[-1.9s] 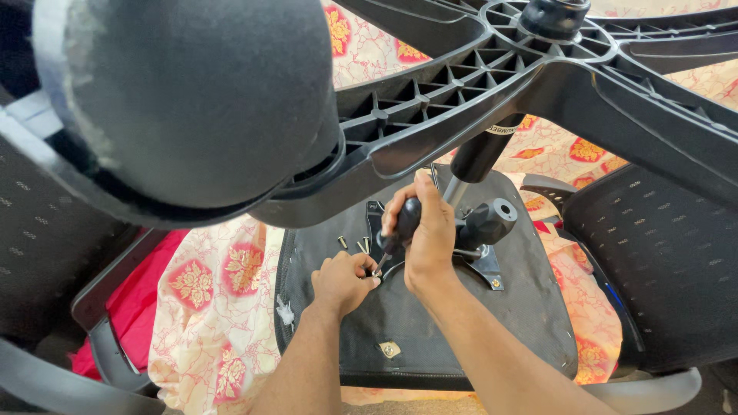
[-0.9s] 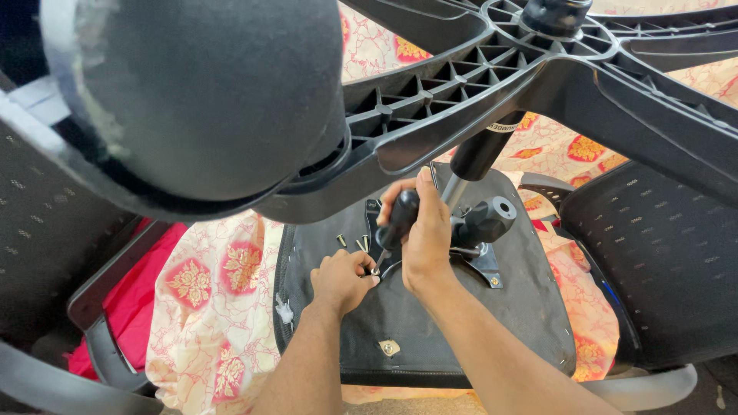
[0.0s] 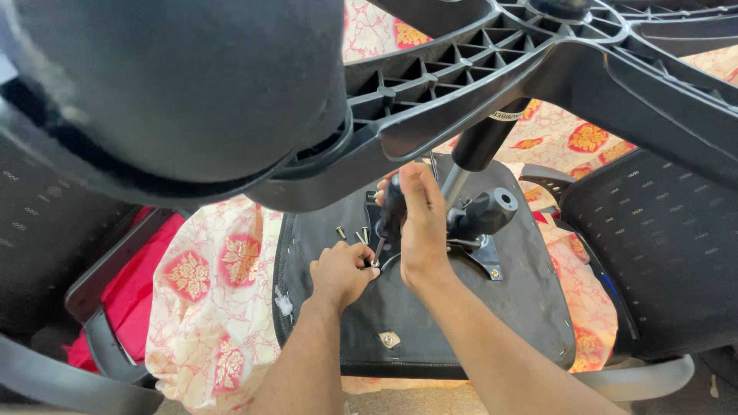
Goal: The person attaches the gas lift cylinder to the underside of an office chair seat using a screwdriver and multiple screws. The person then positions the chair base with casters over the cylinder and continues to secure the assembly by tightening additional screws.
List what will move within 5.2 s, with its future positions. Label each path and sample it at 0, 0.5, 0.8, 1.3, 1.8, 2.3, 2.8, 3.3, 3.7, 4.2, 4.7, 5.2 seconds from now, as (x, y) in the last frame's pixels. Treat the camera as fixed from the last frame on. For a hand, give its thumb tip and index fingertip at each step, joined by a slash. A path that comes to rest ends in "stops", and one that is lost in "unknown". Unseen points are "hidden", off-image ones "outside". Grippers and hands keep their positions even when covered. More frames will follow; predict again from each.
black-handled screwdriver: (391, 214) (399, 212) (404, 223) (403, 220) (409, 217) (408, 215) (410, 214) (403, 218) stops
right hand: (416, 172)/(395, 190) (428, 171)/(405, 180) (422, 170)/(401, 200) (425, 160)/(395, 201) (440, 156)/(406, 191) (437, 157)/(406, 191) (435, 159)/(408, 195) (418, 163)/(399, 202) (417, 165)/(395, 198) (435, 163)/(407, 190) (429, 162)/(399, 195) (420, 168)/(397, 194)

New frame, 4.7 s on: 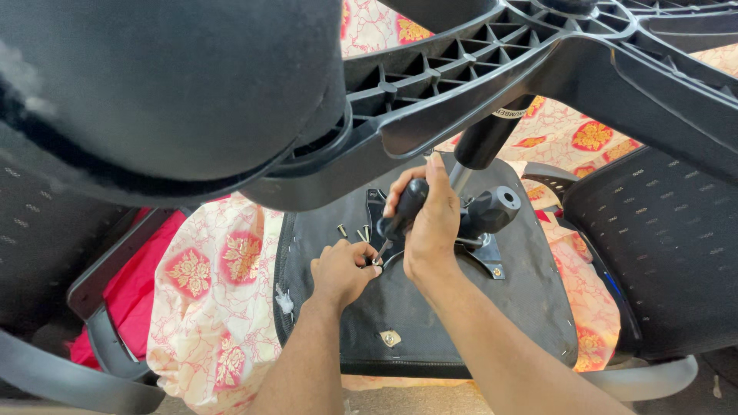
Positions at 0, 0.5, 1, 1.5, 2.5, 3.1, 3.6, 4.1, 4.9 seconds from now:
black-handled screwdriver: (406, 209) (403, 210) (405, 208) (395, 213) (402, 209) (408, 207) (442, 261) (460, 276) (461, 277)
left hand: (378, 273)/(376, 262) (378, 272)/(379, 264) (378, 271)/(378, 261) (379, 270)/(377, 261) (381, 269)/(382, 261) (382, 267)/(379, 262) (387, 262)/(373, 256) (386, 263)/(361, 270) (385, 261)/(370, 256)
right hand: (434, 158)/(403, 191) (424, 164)/(401, 190) (429, 164)/(409, 187) (422, 175)/(393, 200) (431, 162)/(410, 181) (431, 156)/(407, 180) (405, 244)/(417, 247) (408, 270)/(417, 266) (408, 269)/(418, 265)

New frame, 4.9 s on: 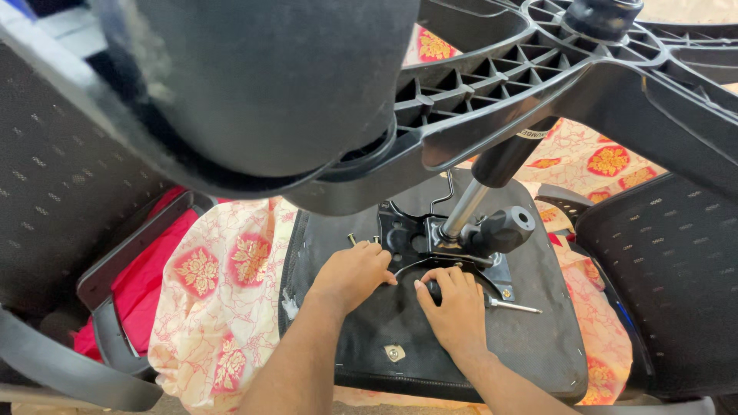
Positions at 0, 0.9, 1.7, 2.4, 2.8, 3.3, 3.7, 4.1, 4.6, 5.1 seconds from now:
black-handled screwdriver: (470, 299) (477, 303) (460, 296) (468, 286) (465, 289) (456, 290) (452, 302) (453, 313) (438, 326) (425, 325)
left hand: (394, 277)/(379, 271) (395, 293)/(375, 266) (374, 330)/(359, 301) (385, 366)/(376, 335) (377, 336)/(377, 325) (396, 360)/(395, 344) (397, 361)/(396, 352) (393, 357)/(391, 353) (400, 363)/(393, 352) (401, 367)/(393, 353)
right hand: (417, 287)/(428, 283) (416, 288)/(429, 283) (414, 261)/(421, 270) (501, 237)/(482, 263) (489, 231)/(480, 256) (479, 240)/(467, 264) (471, 249)/(458, 281) (473, 262)/(458, 295) (480, 279)/(446, 301) (454, 281)/(433, 291)

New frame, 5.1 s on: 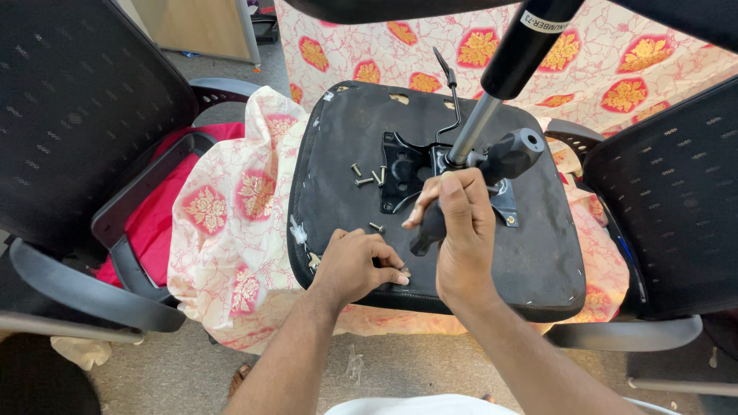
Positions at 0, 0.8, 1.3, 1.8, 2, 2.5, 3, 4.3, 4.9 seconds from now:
left hand: (407, 283)/(399, 271) (406, 288)/(396, 273) (406, 287)/(394, 274) (409, 288)/(391, 276) (410, 287)/(391, 276) (383, 273)/(393, 272) (391, 274)/(392, 272) (412, 286)/(390, 274) (414, 287)/(389, 273)
right hand: (459, 182)/(438, 196) (469, 161)/(442, 215) (454, 167)/(432, 216) (454, 169)/(435, 206) (452, 173)/(433, 201) (459, 167)/(430, 211) (450, 167)/(431, 204) (464, 164)/(425, 199) (445, 167)/(423, 188)

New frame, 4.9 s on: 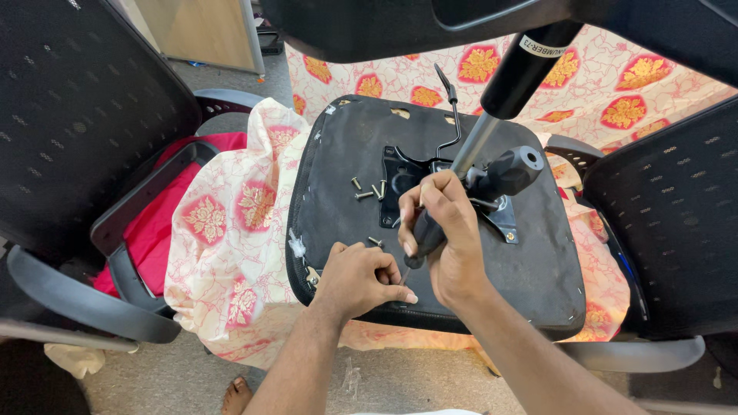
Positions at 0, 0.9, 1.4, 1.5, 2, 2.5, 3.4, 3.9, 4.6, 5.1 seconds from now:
black-handled screwdriver: (424, 236) (433, 234) (435, 234) (424, 235) (436, 233) (435, 229) (427, 233) (420, 230) (438, 238) (441, 236)
right hand: (445, 189)/(424, 208) (455, 176)/(423, 215) (457, 175)/(424, 220) (442, 182)/(422, 208) (460, 183)/(432, 216) (463, 174)/(431, 207) (439, 172)/(419, 214) (442, 176)/(415, 210) (459, 177)/(428, 225) (458, 178)/(434, 221)

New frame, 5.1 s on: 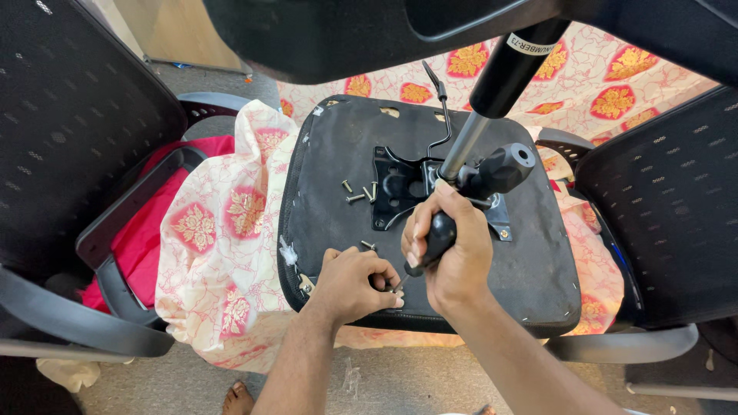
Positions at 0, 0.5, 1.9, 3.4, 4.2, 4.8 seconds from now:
black-handled screwdriver: (434, 241) (424, 234) (431, 230) (429, 233) (421, 229) (415, 228)
right hand: (449, 181)/(426, 225) (454, 187)/(430, 212) (451, 181)/(429, 210) (445, 171)/(423, 215) (445, 183)/(423, 204) (447, 180)/(414, 204)

